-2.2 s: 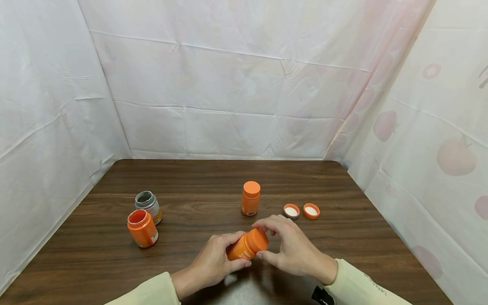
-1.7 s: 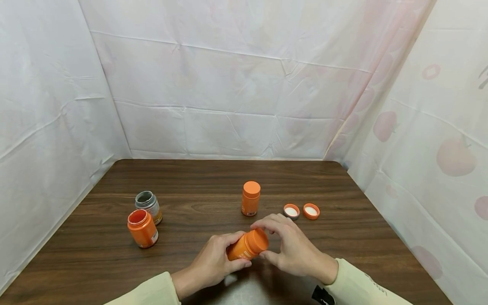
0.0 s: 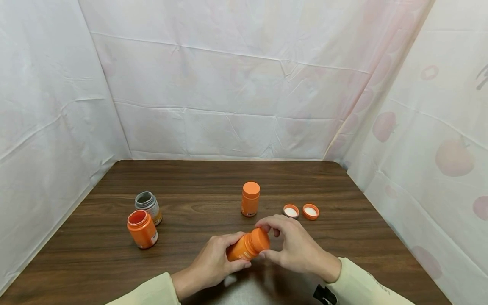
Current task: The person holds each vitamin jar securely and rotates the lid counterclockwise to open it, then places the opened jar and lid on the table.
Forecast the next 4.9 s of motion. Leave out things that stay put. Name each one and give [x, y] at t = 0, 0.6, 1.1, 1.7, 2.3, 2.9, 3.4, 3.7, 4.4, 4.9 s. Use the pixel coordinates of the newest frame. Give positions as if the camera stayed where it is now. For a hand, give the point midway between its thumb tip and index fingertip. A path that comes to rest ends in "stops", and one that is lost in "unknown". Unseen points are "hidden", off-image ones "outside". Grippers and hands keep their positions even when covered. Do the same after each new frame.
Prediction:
orange vitamin jar: [242, 248] [244, 248] [244, 247] [244, 247] [240, 244] [235, 238] [231, 234] [227, 233] [224, 231] [221, 231]
orange lid with white liner: [260, 240] [265, 238] [270, 237] [272, 237] [275, 235] [281, 231] [288, 227] [295, 225] [302, 224] [307, 224]
left hand: [251, 253] [251, 254] [251, 254] [250, 252] [247, 250] [239, 243] [235, 240] [232, 237] [227, 235] [225, 235]
right hand: [257, 244] [263, 243] [268, 243] [271, 242] [275, 240] [282, 237] [291, 232] [296, 231] [303, 228] [308, 228]

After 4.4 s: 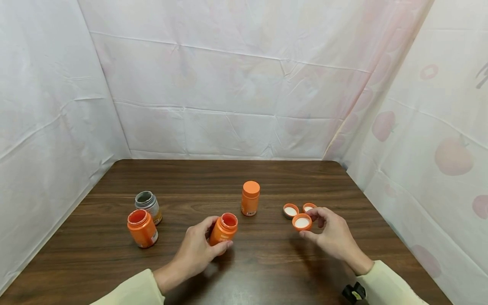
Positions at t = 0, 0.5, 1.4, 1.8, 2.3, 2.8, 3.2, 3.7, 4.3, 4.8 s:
orange vitamin jar: [224, 230] [221, 230] [217, 230] [216, 230] [216, 231] [214, 228] [212, 224] [207, 217] [202, 212] [200, 208]
orange lid with white liner: [302, 223] [307, 223] [318, 225] stops
left hand: [227, 234] [225, 234] [220, 234] [219, 234] [219, 235] [216, 232] [213, 226] [208, 219] [203, 214] [199, 210]
right hand: [303, 227] [308, 227] [319, 230] [321, 231] [321, 233] [323, 233] [321, 227] [309, 229] [294, 232] [286, 240]

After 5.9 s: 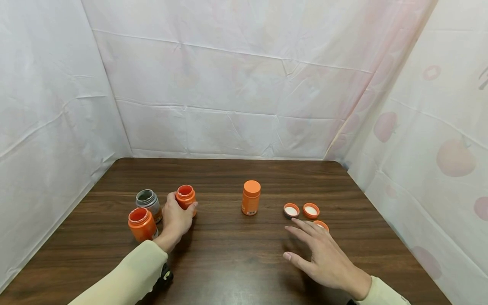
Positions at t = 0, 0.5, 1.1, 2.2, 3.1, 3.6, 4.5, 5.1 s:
left hand: [184, 200] [183, 197] [187, 187] [222, 198] [234, 203] [238, 200] [245, 198] [249, 195]
right hand: [284, 243] [283, 244] [283, 243] [279, 244] [275, 246] stops

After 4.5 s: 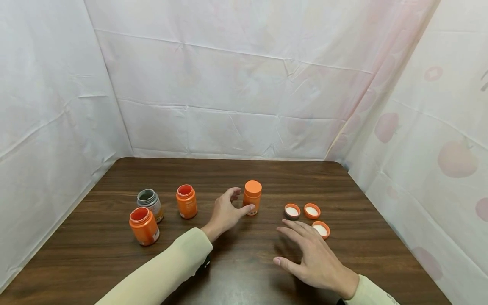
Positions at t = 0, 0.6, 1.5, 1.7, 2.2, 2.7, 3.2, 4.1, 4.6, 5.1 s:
orange vitamin jar with orange lid: [252, 197] [252, 197] [250, 195] [249, 197] [248, 201] [244, 205] [241, 207] [240, 218] [240, 223] [242, 229]
left hand: [246, 198] [250, 195] [250, 193] [250, 193] [249, 198] [245, 203] [241, 206] [242, 218] [242, 224] [243, 232]

